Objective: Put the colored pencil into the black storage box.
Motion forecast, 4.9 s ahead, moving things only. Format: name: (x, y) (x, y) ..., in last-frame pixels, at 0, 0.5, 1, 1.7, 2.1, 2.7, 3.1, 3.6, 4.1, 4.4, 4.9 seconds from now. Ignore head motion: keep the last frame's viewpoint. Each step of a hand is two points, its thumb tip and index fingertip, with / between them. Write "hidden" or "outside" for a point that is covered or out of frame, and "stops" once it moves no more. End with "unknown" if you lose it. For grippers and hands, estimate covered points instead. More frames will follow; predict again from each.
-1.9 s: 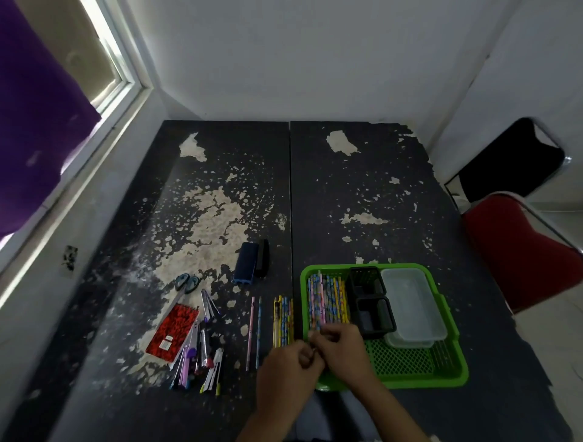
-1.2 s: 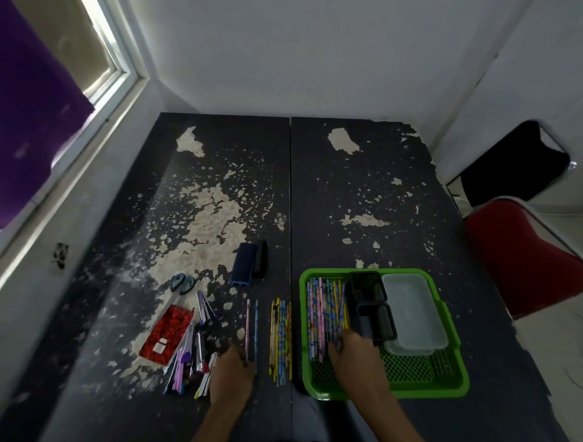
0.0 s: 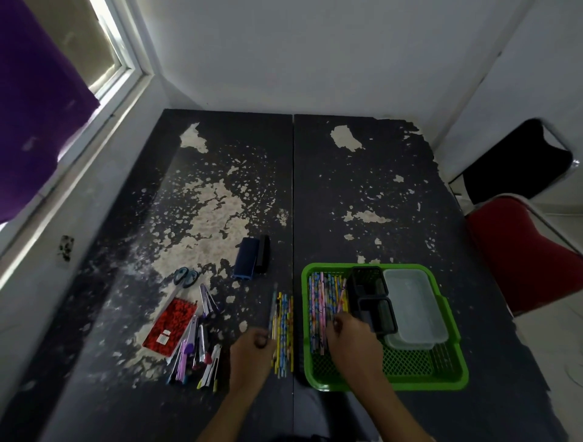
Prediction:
blue patterned pencil: (272, 314) (322, 309) (315, 313) hidden hidden hidden hidden hidden hidden hidden hidden
yellow pencil: hidden hidden hidden (274, 326) (275, 323) (328, 290) (343, 289) hidden hidden hidden hidden
golden yellow pencil: hidden hidden hidden hidden hidden (273, 331) (273, 328) (278, 302) (341, 294) (343, 292) hidden
blue patterned pencil: hidden hidden hidden hidden hidden hidden hidden hidden hidden (279, 339) (261, 325)
left hand: (273, 341)/(273, 339) (318, 329)/(315, 325) (292, 322)/(294, 325) (275, 343)/(271, 347) (273, 348)/(272, 349) (324, 325)/(326, 319) (273, 349)/(269, 347) (282, 326)/(280, 324) (281, 331)/(281, 332) (278, 363)/(273, 362) (271, 348)/(260, 356)
right hand: (328, 321)/(332, 329) (328, 306)/(325, 311) (319, 318)/(324, 318) (327, 313)/(331, 320) (330, 330)/(331, 336) (323, 303)/(327, 288) (351, 303)/(348, 304) (321, 298)/(322, 305) (341, 305)/(353, 311) (343, 299)/(348, 304) (317, 314)/(316, 321)

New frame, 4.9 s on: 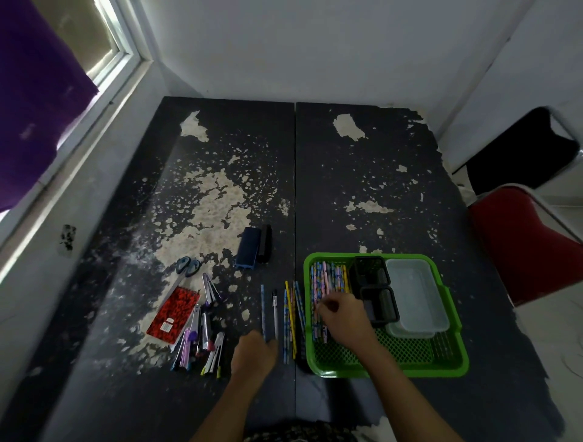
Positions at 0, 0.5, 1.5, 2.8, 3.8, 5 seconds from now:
blue patterned pencil: (263, 314) (332, 284) hidden hidden hidden hidden
white pen with dark cap: (276, 319) (276, 319) (313, 293) hidden hidden hidden
blue patterned pencil: (285, 328) hidden hidden (284, 313) (333, 287) hidden
yellow pencil: (291, 319) (291, 319) (291, 319) (291, 319) (291, 319) (305, 272)
left hand: (274, 337)/(263, 345) (326, 309)/(323, 312) (305, 299)/(302, 300) (287, 331)/(281, 325) (284, 332)/(275, 335) (303, 309)/(297, 300)
right hand: (319, 304)/(318, 310) (328, 292)/(328, 292) (315, 285)/(316, 292) (328, 302)/(335, 307) (331, 284)/(337, 293) (329, 296)/(327, 292)

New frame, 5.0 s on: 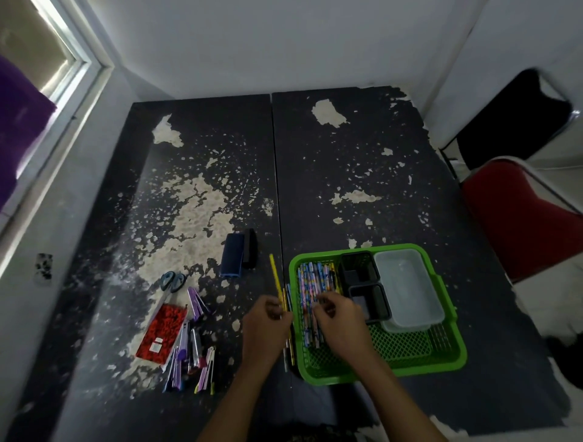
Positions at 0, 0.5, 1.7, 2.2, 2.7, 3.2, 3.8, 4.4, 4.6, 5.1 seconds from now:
yellow pencil: (278, 287) (328, 290) hidden hidden hidden hidden hidden hidden hidden hidden
blue patterned pencil: hidden (280, 314) (300, 276) (304, 301) hidden hidden hidden hidden hidden hidden
pink patterned pencil: hidden hidden hidden (283, 316) (294, 281) (302, 301) hidden hidden hidden hidden
golden yellow pencil: (288, 326) (288, 326) (288, 326) (288, 326) (288, 326) (288, 326) (267, 314) (322, 298) (322, 299) hidden
dark patterned pencil: hidden hidden hidden hidden hidden hidden (290, 317) (290, 317) (290, 317) (279, 306)
left hand: (290, 316)/(283, 308) (280, 315)/(281, 314) (308, 298)/(303, 290) (285, 325)/(276, 330) (299, 297)/(296, 292) (277, 318)/(276, 318) (277, 323)/(272, 327) (294, 298)/(292, 302) (282, 307)/(276, 304) (290, 315)/(277, 309)
right hand: (315, 302)/(314, 296) (328, 301)/(331, 308) (310, 307)/(302, 304) (305, 317)/(305, 323) (306, 302)/(297, 301) (307, 317)/(305, 313) (318, 310)/(312, 312) (323, 321)/(321, 318) (322, 323)/(323, 316) (319, 316)/(320, 315)

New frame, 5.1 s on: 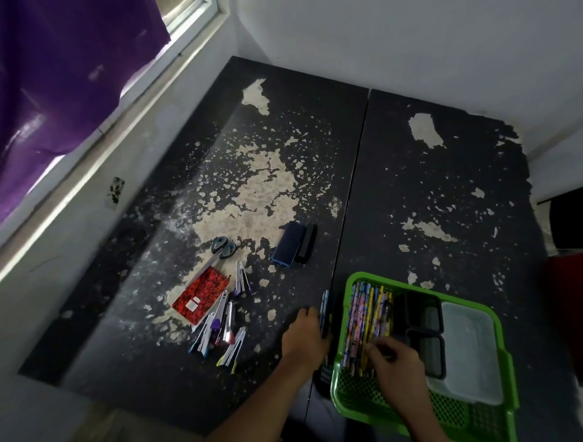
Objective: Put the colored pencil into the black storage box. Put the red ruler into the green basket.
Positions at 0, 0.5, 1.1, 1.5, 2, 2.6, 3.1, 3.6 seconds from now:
dark patterned pencil: (322, 314) (316, 319) (327, 312) (362, 331) hidden hidden hidden hidden
blue patterned pencil: hidden (321, 315) (318, 319) (317, 321) (318, 299) (362, 322) hidden hidden
light blue patterned pencil: (327, 314) (327, 314) (327, 314) (327, 314) (327, 314) (327, 314) (326, 316) (378, 337)
left hand: (332, 328)/(318, 316) (312, 332)/(309, 335) (339, 306)/(339, 305) (316, 341)/(310, 338) (319, 315)/(319, 315) (318, 335)/(318, 334) (324, 350)/(315, 353) (388, 369)/(374, 377)
right hand: (368, 346)/(368, 344) (367, 348)/(365, 349) (369, 341)/(369, 363) (369, 332)/(361, 344) (368, 335)/(361, 339) (360, 328)/(358, 340) (406, 362)/(402, 357) (484, 437)/(484, 431)

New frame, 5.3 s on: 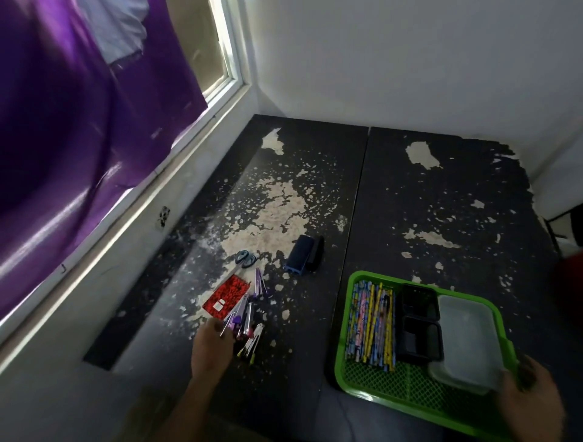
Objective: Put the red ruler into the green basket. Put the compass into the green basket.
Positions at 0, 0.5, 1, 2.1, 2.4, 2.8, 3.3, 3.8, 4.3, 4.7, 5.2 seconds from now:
red patterned notebook: (226, 297) hidden hidden (435, 352) (479, 403) (451, 406) (447, 400) (459, 404) stops
small blue metal stapler: (230, 321) (230, 321) (230, 321) (230, 321) (230, 321) (230, 321) (230, 321) (230, 321) (235, 317) (239, 313) (245, 309)

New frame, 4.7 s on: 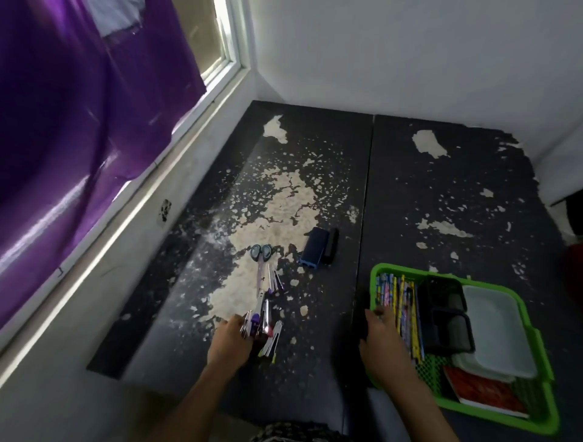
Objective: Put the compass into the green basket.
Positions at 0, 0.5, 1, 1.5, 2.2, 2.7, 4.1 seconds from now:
small blue metal stapler: (257, 317) (267, 307) (419, 352) (402, 377) (396, 368) (394, 368) (389, 370)
small yellow-green metal stapler: (271, 342) (271, 342) (271, 342) (271, 342) (271, 342) (271, 342) (414, 362)
left hand: (247, 340)/(243, 325) (268, 305)/(272, 316) (409, 356)/(410, 352) (357, 348)/(369, 330) (363, 359)/(373, 328) (333, 349)/(331, 330) (380, 360)/(380, 343)
right hand: (365, 341)/(366, 315) (352, 332)/(366, 310) (414, 350)/(423, 341) (413, 367)/(424, 379) (413, 369)/(421, 378) (419, 373)/(424, 377) (417, 365)/(419, 359)

